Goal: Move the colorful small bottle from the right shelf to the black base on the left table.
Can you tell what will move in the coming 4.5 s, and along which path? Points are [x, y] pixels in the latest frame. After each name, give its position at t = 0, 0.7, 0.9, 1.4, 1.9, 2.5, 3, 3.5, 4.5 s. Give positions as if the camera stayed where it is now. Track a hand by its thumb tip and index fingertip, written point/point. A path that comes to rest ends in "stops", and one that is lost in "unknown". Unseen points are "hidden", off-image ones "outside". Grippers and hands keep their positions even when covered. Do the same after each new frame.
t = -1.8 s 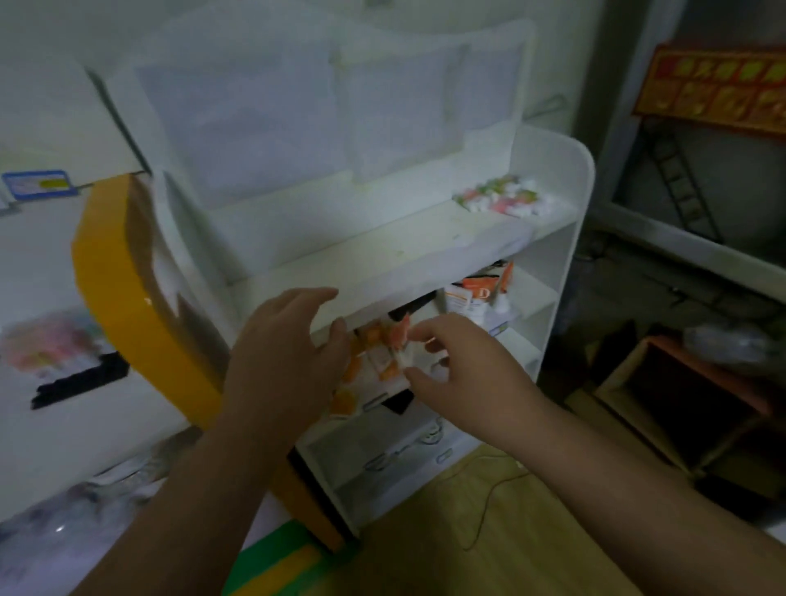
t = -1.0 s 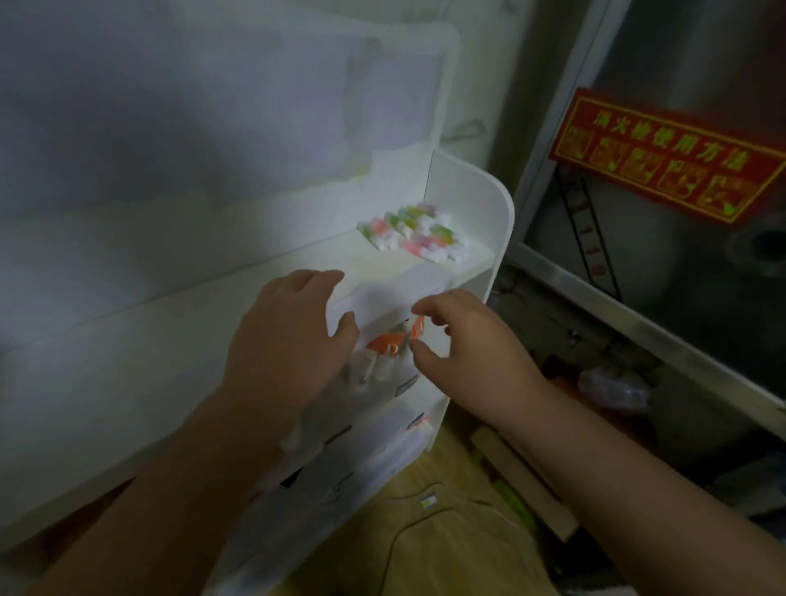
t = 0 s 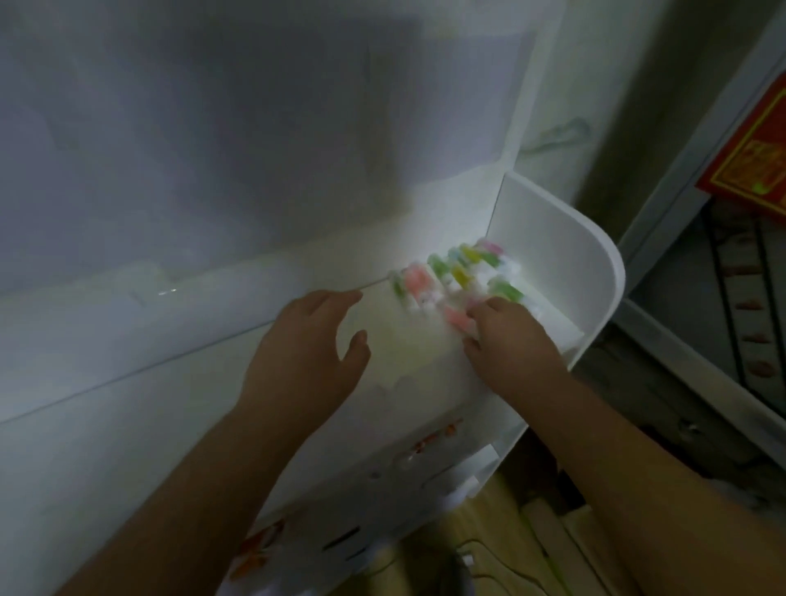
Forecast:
green-capped small bottle: [403, 290] [403, 290] [399, 275] [377, 293] [263, 364] outside hidden hidden outside
pink-capped small bottle: [457, 320] [487, 299] [505, 288] [510, 280] [381, 317] outside hidden hidden outside
left hand: [362, 330]/[355, 286] [415, 304]/[404, 278] [424, 274]/[411, 283] [399, 306]/[384, 286] [288, 381]/[272, 322] unknown
right hand: [468, 337]/[469, 319] [492, 310]/[491, 299] [509, 306]/[511, 293] [509, 296]/[512, 281] [381, 312]/[404, 356] outside unknown

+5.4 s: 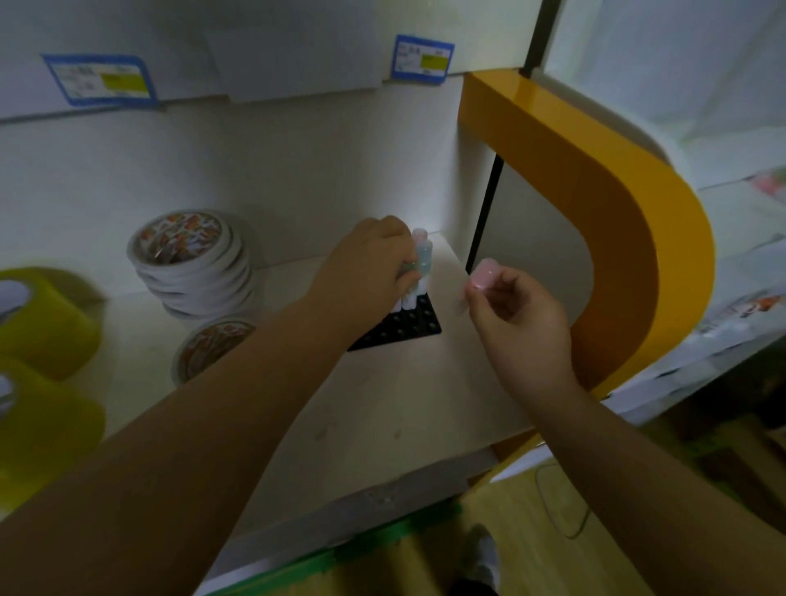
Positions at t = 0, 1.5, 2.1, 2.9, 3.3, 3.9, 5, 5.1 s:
pink-capped small bottle: [484, 279] [427, 271] hidden hidden hidden hidden hidden hidden
left hand: [411, 265]/[398, 277] [411, 276]/[414, 257] [480, 353]/[480, 294] outside outside outside outside outside
right hand: [474, 285]/[476, 281] [424, 274]/[428, 280] [597, 402]/[594, 359] outside outside outside outside outside

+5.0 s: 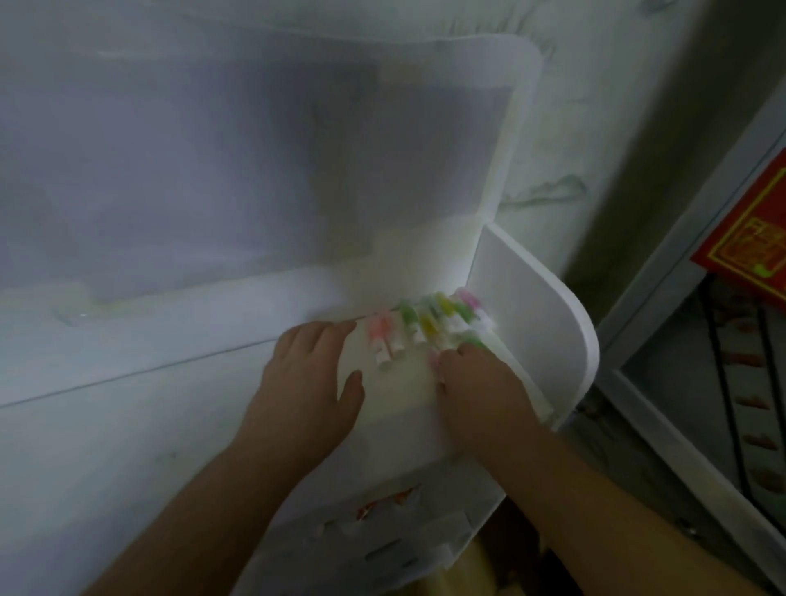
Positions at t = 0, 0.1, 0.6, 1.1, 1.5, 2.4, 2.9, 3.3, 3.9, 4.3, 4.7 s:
pink-capped small bottle: [378, 339] [378, 339] [378, 339] [381, 319] [313, 352] outside hidden hidden hidden hidden outside
purple-capped small bottle: [436, 360] [436, 360] [422, 364] [476, 340] [516, 353] [172, 457] hidden hidden hidden hidden hidden
left hand: [358, 371]/[351, 317] [361, 366]/[351, 313] [391, 327]/[368, 287] [391, 318]/[377, 300] [373, 340]/[366, 317] outside unknown
right hand: [442, 377]/[441, 368] [435, 371]/[437, 362] [419, 362]/[425, 362] [463, 349]/[476, 346] [504, 365]/[510, 365] [153, 466]/[194, 486] unknown

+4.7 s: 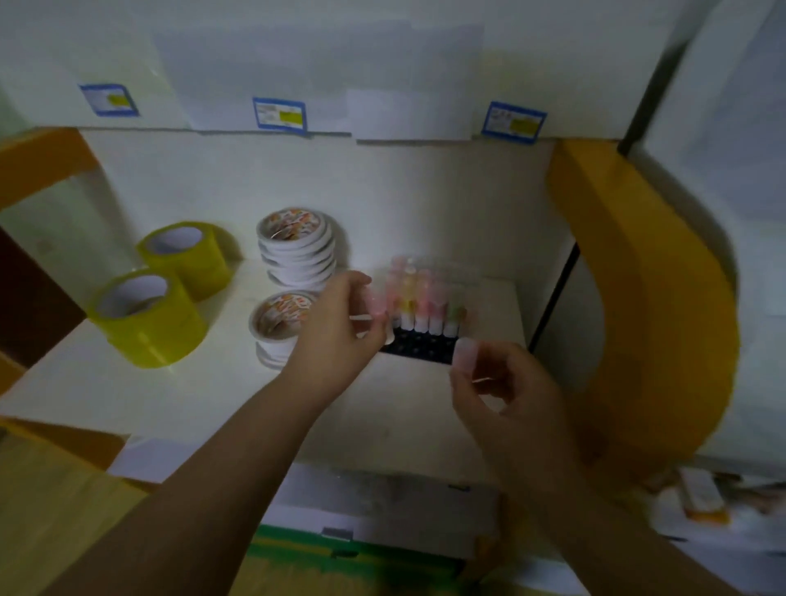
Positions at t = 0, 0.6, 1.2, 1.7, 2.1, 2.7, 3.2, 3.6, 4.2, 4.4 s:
purple-capped small bottle: [464, 360] [434, 331] [399, 307] [400, 305] [401, 303] [397, 316] hidden hidden hidden hidden
left hand: [384, 317]/[373, 284] [390, 313]/[394, 298] [390, 311]/[391, 295] [386, 311]/[389, 295] [387, 319]/[392, 301] [382, 341]/[379, 270] outside outside outside outside
right hand: [460, 357]/[458, 361] [437, 326]/[434, 335] [398, 301]/[396, 302] [400, 315]/[398, 310] [399, 317]/[401, 312] [428, 375]/[445, 327] outside outside outside outside

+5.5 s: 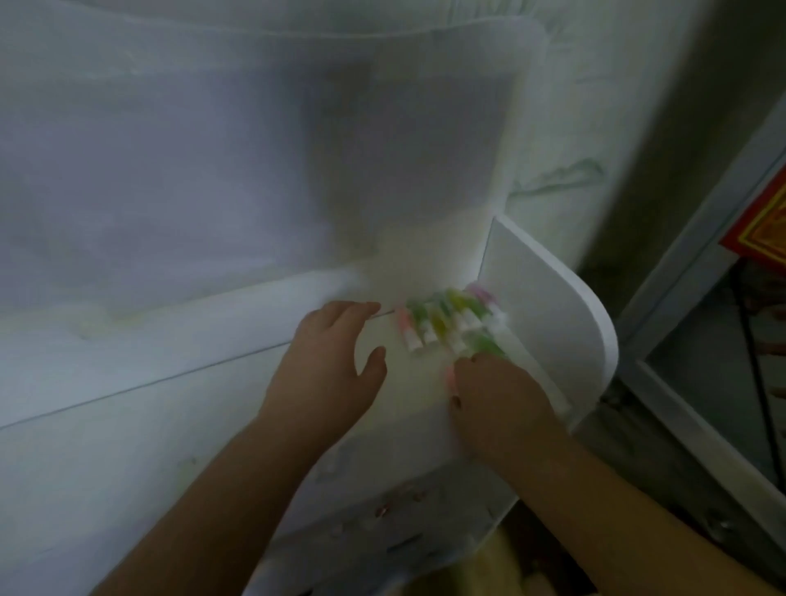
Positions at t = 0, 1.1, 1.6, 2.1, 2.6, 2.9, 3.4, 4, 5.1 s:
pink-capped small bottle: [408, 329] [407, 313] [323, 339] outside hidden hidden hidden hidden outside
pink-capped small bottle: [452, 379] [506, 357] [426, 358] [156, 496] hidden hidden hidden hidden outside
left hand: [380, 345]/[377, 297] [405, 318]/[403, 321] [336, 321]/[321, 299] [6, 525]/outside unknown
right hand: [456, 383]/[457, 378] [500, 371]/[502, 334] [420, 353]/[421, 367] [142, 473]/[163, 516] unknown

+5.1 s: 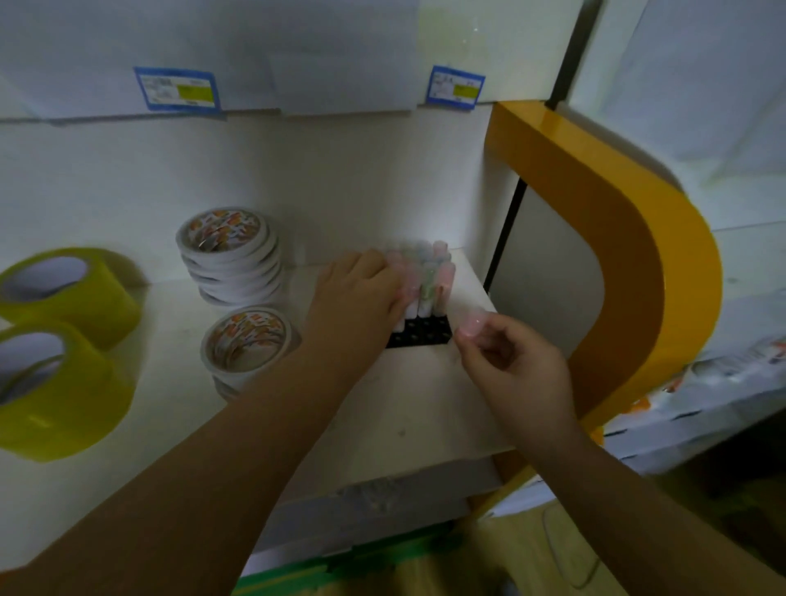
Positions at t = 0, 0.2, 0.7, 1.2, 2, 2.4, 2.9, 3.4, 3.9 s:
pink-capped small bottle: [402, 295] [405, 289] hidden hidden [430, 320] hidden hidden hidden hidden
pink-capped small bottle: [470, 327] [437, 302] [413, 294] [413, 294] [447, 318] hidden hidden hidden hidden
left hand: [399, 294]/[389, 295] [396, 300]/[390, 294] [396, 300]/[394, 292] [394, 308]/[394, 292] [447, 363]/[451, 293] outside outside outside outside
right hand: [459, 339]/[466, 323] [435, 307]/[430, 297] [414, 306]/[414, 310] [416, 309]/[417, 313] [531, 396]/[535, 361] outside outside outside outside

